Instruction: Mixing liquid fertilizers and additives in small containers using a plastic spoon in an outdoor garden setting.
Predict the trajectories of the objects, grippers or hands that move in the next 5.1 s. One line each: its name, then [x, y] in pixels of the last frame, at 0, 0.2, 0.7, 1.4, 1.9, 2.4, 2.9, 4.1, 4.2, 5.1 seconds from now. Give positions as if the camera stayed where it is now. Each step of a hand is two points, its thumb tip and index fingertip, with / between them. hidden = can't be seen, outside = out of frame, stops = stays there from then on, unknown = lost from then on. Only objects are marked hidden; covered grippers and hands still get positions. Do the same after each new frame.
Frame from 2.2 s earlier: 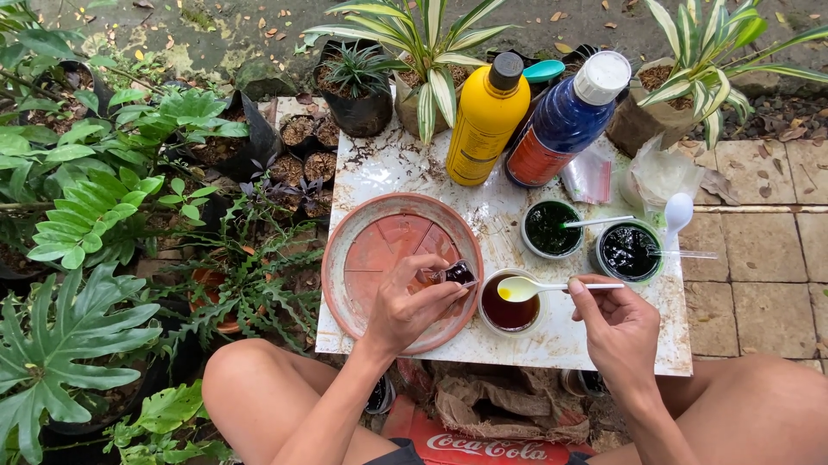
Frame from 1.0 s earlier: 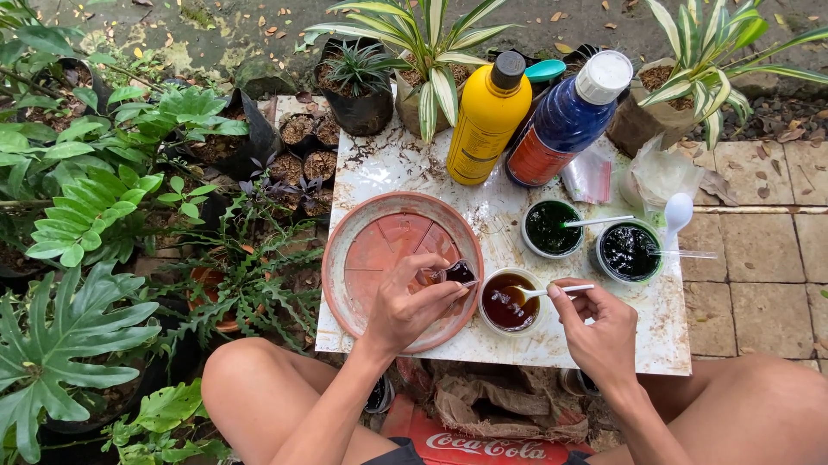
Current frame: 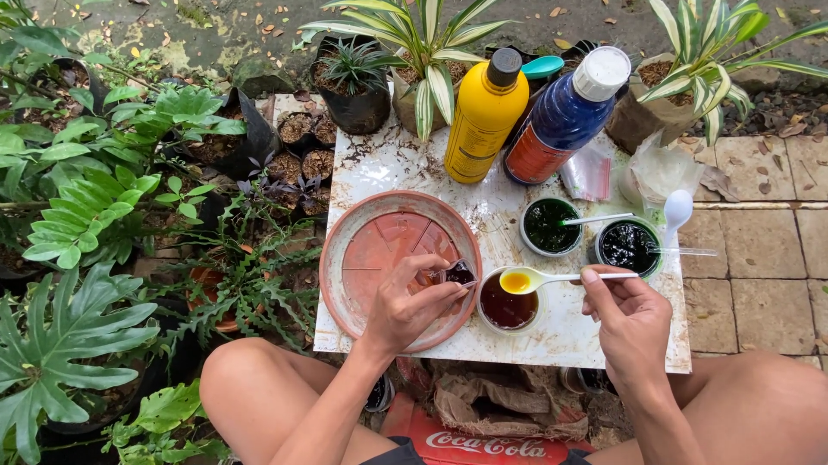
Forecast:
white plastic spoon with yellow stain: [560, 278] [553, 269] [508, 275] [550, 284] [538, 289] [543, 288] [560, 282] [512, 277] [525, 273] [537, 290]
right hand: [585, 275]/[583, 271] [576, 269]/[573, 265] [523, 285]/[525, 271] [573, 279]/[572, 272] [551, 286]/[549, 283] [552, 286]/[550, 282] [583, 277]/[581, 272] [528, 287]/[528, 273] [544, 280]/[545, 268] [549, 288]/[546, 285]

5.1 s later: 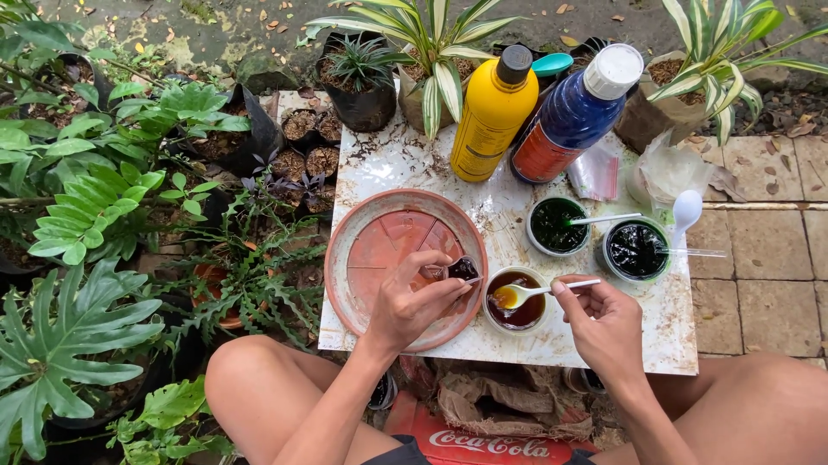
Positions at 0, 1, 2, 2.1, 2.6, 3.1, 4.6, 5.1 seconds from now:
white plastic spoon with yellow stain: [543, 289] [559, 283] [513, 281] [523, 278] [546, 288] [547, 289] [569, 280] [569, 280]
left hand: [460, 290]/[462, 281] [459, 289]/[461, 284] [462, 291]/[462, 282] [462, 291]/[462, 282] [464, 286]/[464, 286] [464, 285]/[462, 285] [468, 293]/[454, 227] [461, 275]/[457, 236]
right hand: [556, 287]/[553, 284] [577, 280]/[576, 274] [525, 291]/[526, 278] [540, 289]/[541, 276] [565, 283]/[566, 274] [554, 288]/[562, 275] [481, 277]/[479, 280] [480, 275]/[477, 280]

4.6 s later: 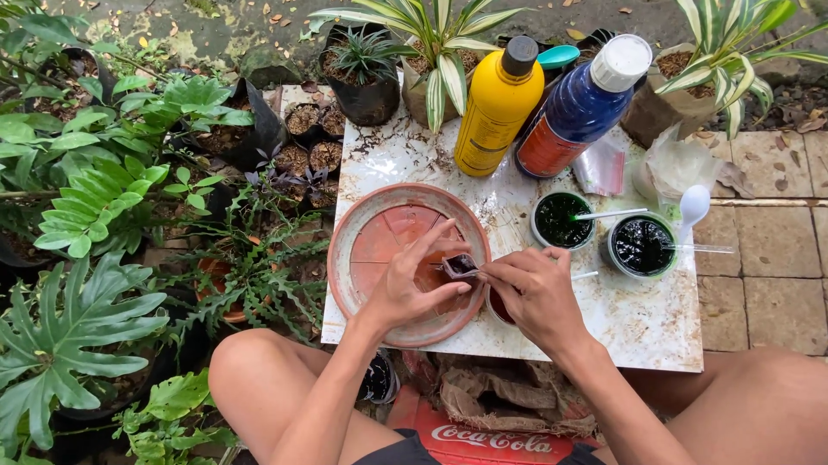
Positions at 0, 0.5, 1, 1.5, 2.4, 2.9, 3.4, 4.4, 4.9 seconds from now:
left hand: [470, 288]/[457, 222] [463, 271]/[460, 232] [461, 267]/[453, 227] [458, 270]/[452, 229] [437, 267]/[438, 229] [442, 265]/[438, 220] [446, 266]/[443, 229] [442, 264]/[433, 221] [443, 265]/[431, 220]
right hand: [484, 272]/[482, 275] [483, 270]/[480, 275] [485, 270]/[482, 268] [479, 269]/[476, 272] [482, 268]/[480, 273] [478, 262]/[474, 266] [479, 260]/[474, 261] [465, 262]/[463, 265] [466, 262]/[464, 263]

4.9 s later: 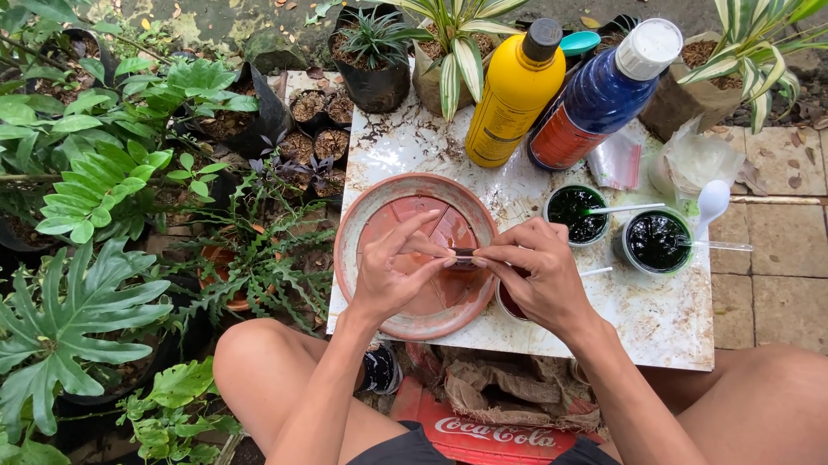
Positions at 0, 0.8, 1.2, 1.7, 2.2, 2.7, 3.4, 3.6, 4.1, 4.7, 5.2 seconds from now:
left hand: [454, 258]/[443, 212] [455, 260]/[445, 212] [466, 268]/[454, 214] [462, 263]/[450, 217] [462, 261]/[449, 212] [457, 261]/[442, 213] [459, 262]/[441, 211] [458, 266]/[444, 214] [457, 270]/[446, 216] [454, 266]/[447, 214] [434, 262]/[425, 208]

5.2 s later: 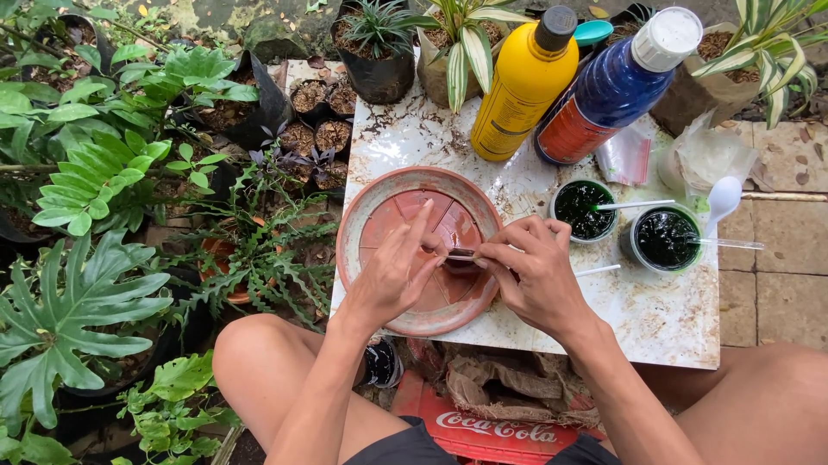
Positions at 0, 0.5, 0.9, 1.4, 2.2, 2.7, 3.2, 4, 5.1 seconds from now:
small clear zip bag of dark liquid: [461, 261] [465, 257] [466, 259] [440, 250] [430, 243] [413, 226] [390, 208] [376, 200] [375, 201]
left hand: [437, 258]/[429, 203] [455, 269]/[425, 199] [455, 261]/[442, 205] [431, 248]/[410, 191] [417, 234]/[390, 185] [399, 221]/[365, 175] [370, 200]/[325, 159] [347, 186]/[310, 155] [339, 182]/[333, 173]
right hand: [478, 256]/[476, 256] [481, 256]/[482, 257] [479, 258]/[479, 257] [545, 234]/[542, 231] [612, 247]/[622, 237] [674, 251]/[687, 238] [678, 249]/[692, 237] [662, 255]/[676, 241] [661, 253]/[676, 237]

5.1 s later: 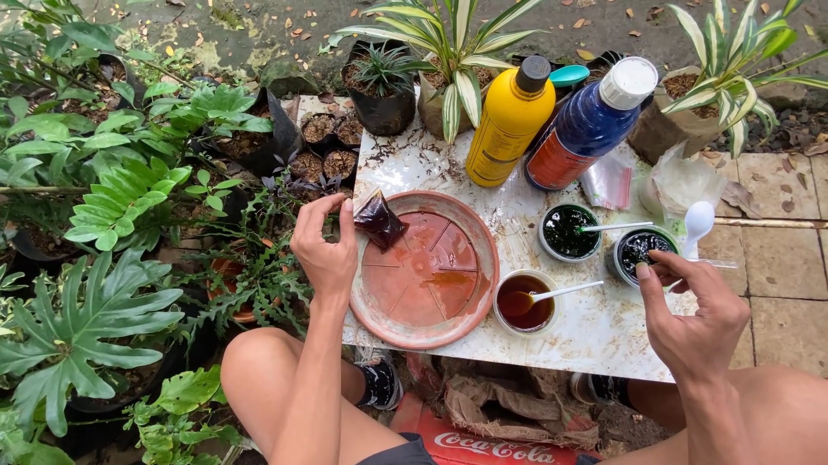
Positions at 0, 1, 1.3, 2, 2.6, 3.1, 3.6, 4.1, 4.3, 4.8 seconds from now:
white plastic cup of brown liquid: [525, 302] [525, 302] [525, 302] [527, 305] [539, 285] [511, 218] [506, 209] stops
left hand: [347, 202]/[341, 194] [334, 223]/[365, 192] [442, 268]/[431, 222] [468, 340]/[490, 296] [455, 342]/[479, 300] [463, 326]/[462, 283] [462, 321]/[463, 285] [463, 318]/[464, 283] [464, 311]/[470, 281] [472, 301]/[470, 274]
right hand: [641, 268]/[654, 254] [510, 344]/[524, 263] [511, 339]/[524, 261] [511, 338]/[529, 254] [516, 321]/[543, 233] [484, 245]/[532, 170] [480, 223]/[531, 180] [475, 234]/[535, 189] [450, 302]/[470, 250] unknown

